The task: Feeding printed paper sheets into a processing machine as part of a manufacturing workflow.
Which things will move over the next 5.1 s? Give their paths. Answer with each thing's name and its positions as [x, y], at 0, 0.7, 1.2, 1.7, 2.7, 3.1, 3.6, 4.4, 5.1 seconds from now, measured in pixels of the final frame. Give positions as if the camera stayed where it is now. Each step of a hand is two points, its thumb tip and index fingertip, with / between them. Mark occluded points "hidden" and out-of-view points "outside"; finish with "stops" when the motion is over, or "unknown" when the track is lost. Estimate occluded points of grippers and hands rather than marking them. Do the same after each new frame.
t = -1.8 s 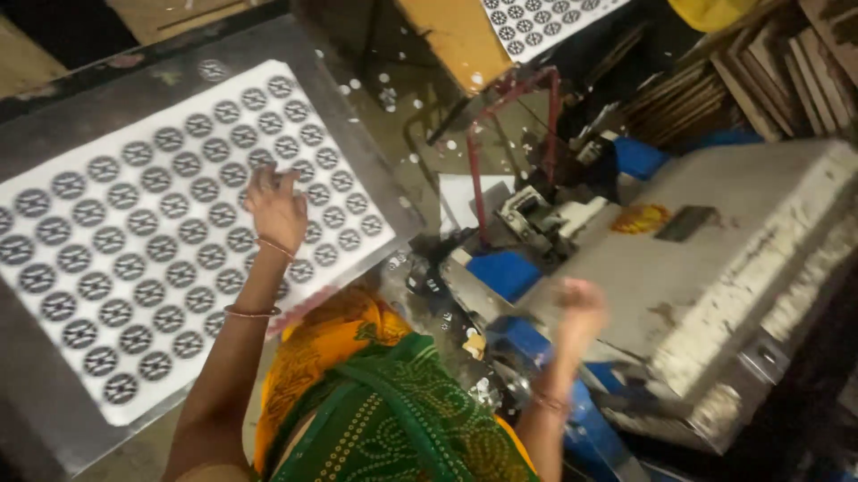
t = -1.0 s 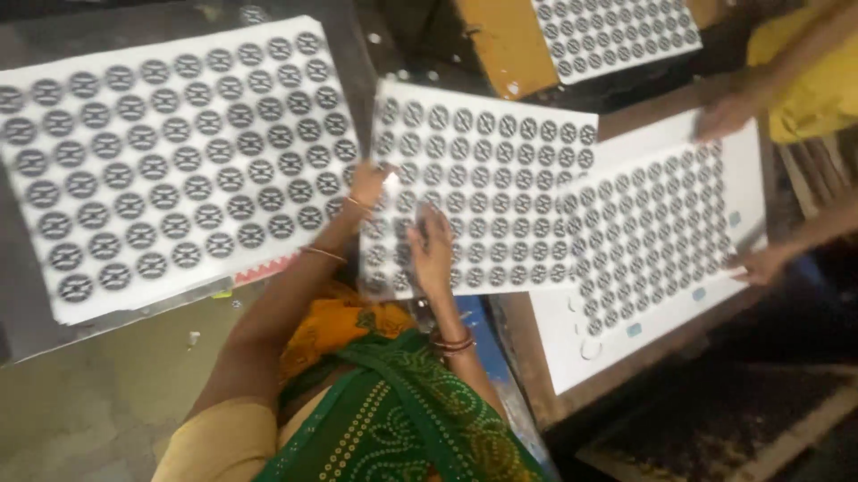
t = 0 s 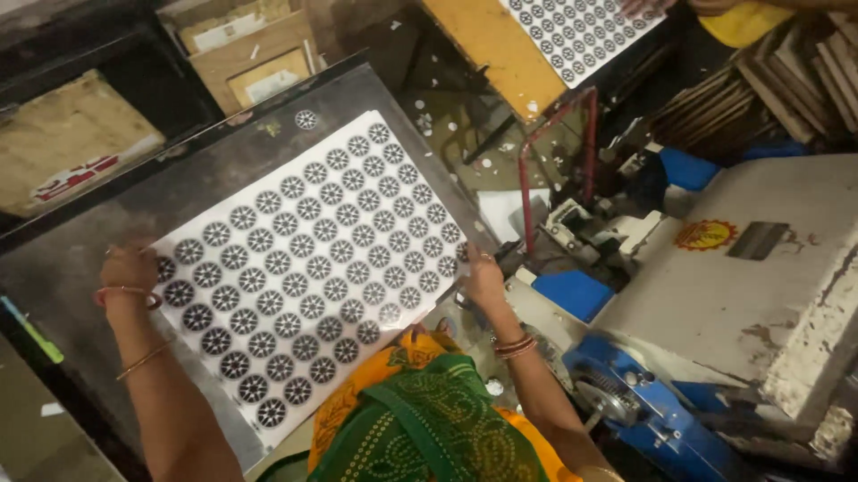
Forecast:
white sheet printed with black wheels: hidden hidden [715, 241] [364, 254] [284, 284] [319, 303] [319, 303] hidden hidden
white sheet printed with black wheels: hidden hidden [763, 128] [763, 128] hidden hidden [717, 274] [274, 287] [291, 293]
left hand: [149, 250]/[135, 251] [407, 228]/[400, 207] [553, 264]/[551, 249] [233, 280]/[227, 271] [165, 245]/[139, 237] [405, 248]/[397, 226] [555, 286]/[554, 262] [121, 309]/[96, 312] [137, 267]/[112, 263]
right hand: [462, 282]/[473, 240] [796, 346]/[774, 340] [621, 248]/[643, 234] [456, 283]/[450, 268] [462, 298]/[477, 260] [756, 335]/[744, 335] [649, 263]/[675, 256] [398, 304]/[401, 265] [438, 302]/[449, 265]

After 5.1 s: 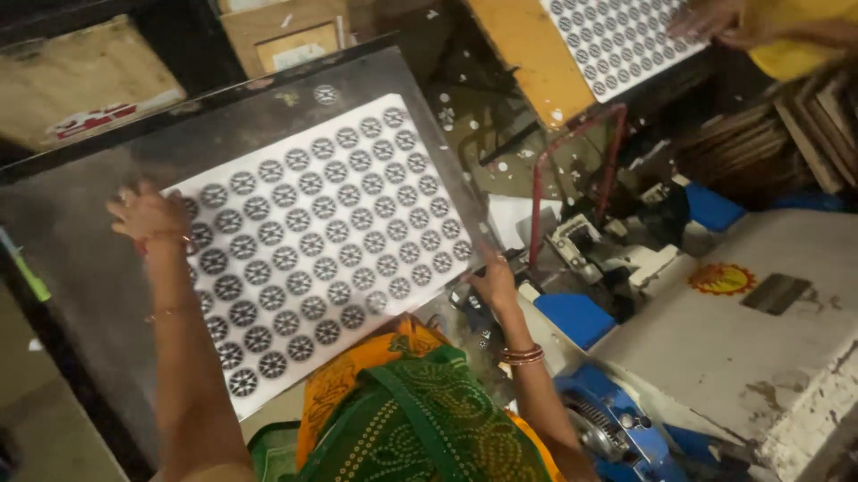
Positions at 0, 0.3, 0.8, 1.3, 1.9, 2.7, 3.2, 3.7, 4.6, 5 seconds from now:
white sheet printed with black wheels: [319, 248] [275, 242] [275, 242] [275, 242] hidden hidden hidden hidden hidden hidden
white sheet printed with black wheels: [782, 320] [782, 320] [782, 320] [522, 208] [313, 258] [267, 261] [256, 255] [256, 255] hidden hidden
white sheet printed with black wheels: hidden hidden hidden [767, 265] hidden hidden hidden [549, 247] [281, 278] [262, 275]
left hand: [186, 193]/[163, 186] [373, 210]/[363, 191] [554, 295]/[555, 274] [419, 215]/[415, 202] [140, 257]/[91, 252] [299, 216]/[293, 202] [489, 256]/[492, 240] [455, 232]/[447, 226] [132, 225]/[120, 224] [146, 211]/[128, 196]
right hand: [465, 278]/[482, 243] [550, 297]/[549, 295] [804, 361]/[804, 362] [526, 292]/[526, 271] [437, 304]/[446, 257] [499, 295]/[502, 288] [654, 311]/[651, 299] [482, 293]/[488, 266] [434, 312]/[438, 266] [436, 310]/[442, 294]

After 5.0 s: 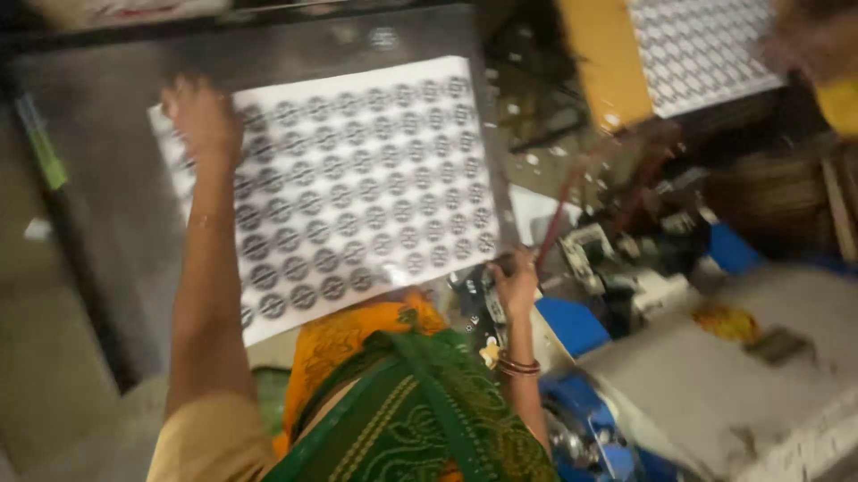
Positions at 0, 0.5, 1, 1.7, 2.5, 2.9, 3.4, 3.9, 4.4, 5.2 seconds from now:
white sheet printed with black wheels: [335, 194] [396, 208] [396, 208] hidden hidden hidden hidden hidden hidden hidden
white sheet printed with black wheels: hidden hidden [696, 316] [344, 224] [339, 204] [328, 228] [328, 228] [328, 228] hidden hidden
white sheet printed with black wheels: hidden hidden [849, 270] [849, 270] hidden hidden [783, 399] [475, 227] [330, 252] [311, 234]
left hand: [230, 106]/[215, 85] [498, 227]/[506, 207] [589, 292]/[588, 280] [199, 199]/[176, 205] [270, 147]/[249, 128] [487, 248]/[492, 227] [594, 340]/[603, 330] [336, 196]/[331, 194] [164, 188]/[127, 181] [386, 217]/[381, 196]
right hand: [492, 265]/[504, 250] outside [646, 303]/[676, 296] [451, 296]/[460, 262] [504, 298]/[529, 273] [688, 427]/[688, 413] [701, 350]/[725, 360] [536, 315]/[537, 294] [472, 318]/[498, 265] [540, 344]/[543, 329]

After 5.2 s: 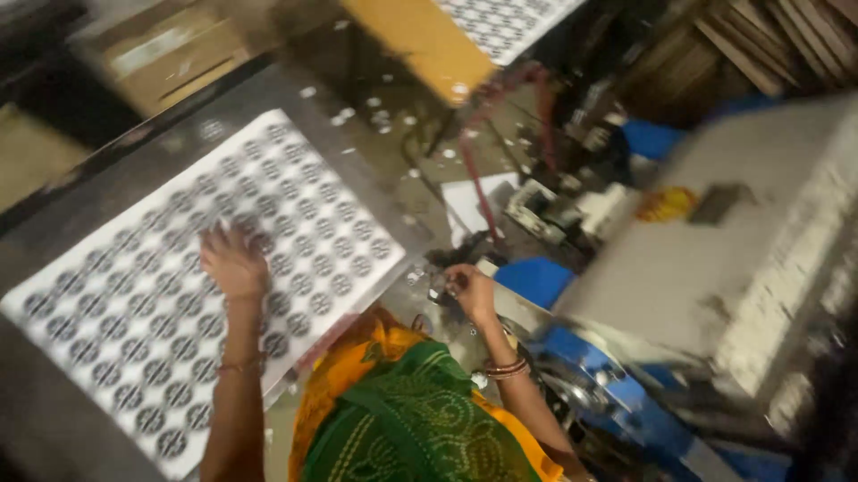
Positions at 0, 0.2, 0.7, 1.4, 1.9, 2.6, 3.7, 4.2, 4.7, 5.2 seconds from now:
white sheet printed with black wheels: [201, 288] [224, 285] [224, 285] hidden hidden hidden hidden hidden hidden hidden
white sheet printed with black wheels: hidden hidden [661, 240] [199, 313] [211, 304] [182, 298] [182, 298] hidden hidden hidden
white sheet printed with black wheels: hidden hidden [691, 117] [691, 117] hidden hidden [285, 244] [174, 324] [190, 306] [183, 324]
left hand: [251, 240]/[236, 224] [354, 240]/[349, 222] [490, 268]/[490, 255] [72, 359]/[68, 363] [48, 303]/[54, 296] [314, 240]/[303, 220] [167, 307]/[160, 305] [20, 344]/outside [35, 288]/[3, 293] [310, 270]/[300, 249]
right hand: [457, 283]/[453, 269] [635, 285]/[624, 285] [599, 231]/[622, 228] [342, 299]/[336, 276] [383, 291]/[384, 247] [566, 280]/[562, 288] [393, 284]/[387, 267] [351, 303]/[347, 243] [372, 303]/[374, 257] [713, 330]/[696, 335]

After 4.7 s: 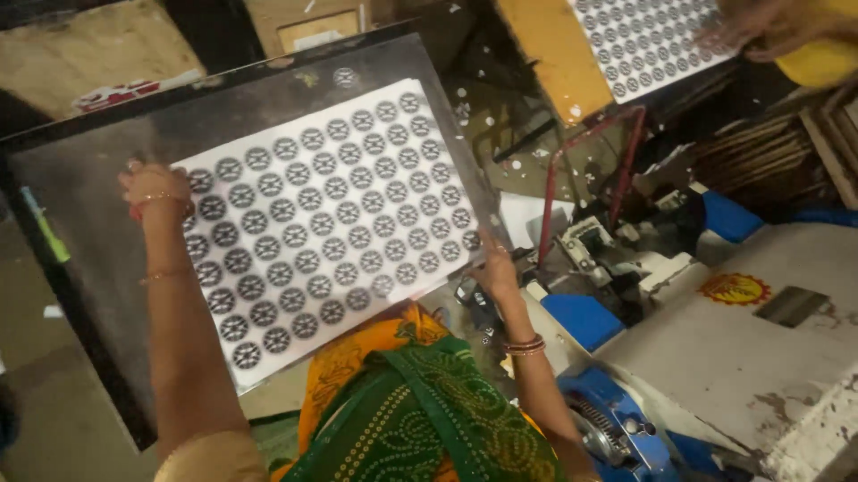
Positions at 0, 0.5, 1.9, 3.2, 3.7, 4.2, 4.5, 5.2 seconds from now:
white sheet printed with black wheels: hidden hidden [299, 253] [382, 270] [382, 270] hidden hidden hidden
white sheet printed with black wheels: hidden hidden hidden [842, 346] [608, 240] [318, 270] [319, 269] [305, 254]
left hand: [186, 173]/[157, 170] [430, 227]/[428, 206] [152, 235]/[125, 230] [505, 276]/[501, 261] [493, 228]/[493, 222] [181, 274]/[173, 271] [164, 231]/[134, 211] [333, 226]/[318, 211]
right hand: [468, 273]/[484, 232] [800, 382]/[778, 383] [442, 278]/[462, 223] outside [558, 295]/[566, 269] [436, 291]/[436, 267] [470, 297]/[491, 247] [531, 312]/[533, 302]

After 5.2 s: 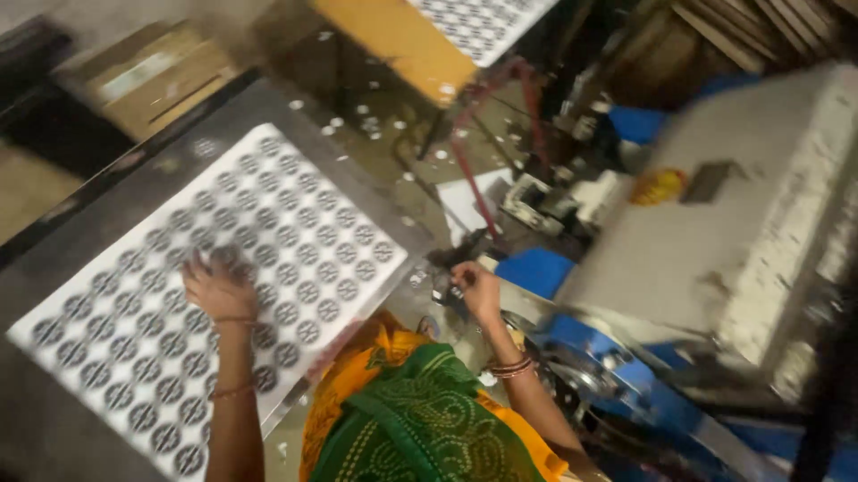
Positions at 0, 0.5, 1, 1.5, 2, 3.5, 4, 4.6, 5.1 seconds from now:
white sheet printed with black wheels: [208, 295] [239, 296] [239, 296] hidden hidden hidden hidden hidden hidden
white sheet printed with black wheels: [707, 212] [707, 212] [459, 197] [233, 313] [264, 305] [247, 308] hidden hidden hidden
white sheet printed with black wheels: hidden hidden [670, 164] [670, 164] hidden [479, 211] [216, 345] [237, 326] [201, 337]
left hand: [235, 260]/[215, 250] [452, 260]/[448, 243] [380, 242]/[376, 237] [107, 368]/[101, 387] [103, 313]/[91, 317] [365, 243]/[364, 226] [85, 391]/[73, 393] [70, 327]/[64, 339] [310, 281]/[295, 263]
right hand: [460, 279]/[459, 269] [754, 241]/[747, 241] [457, 268]/[453, 245] [350, 310]/[345, 280] [405, 290]/[405, 247] [459, 274]/[457, 248] [353, 320]/[346, 285] [396, 305]/[397, 259] [616, 282]/[608, 280]

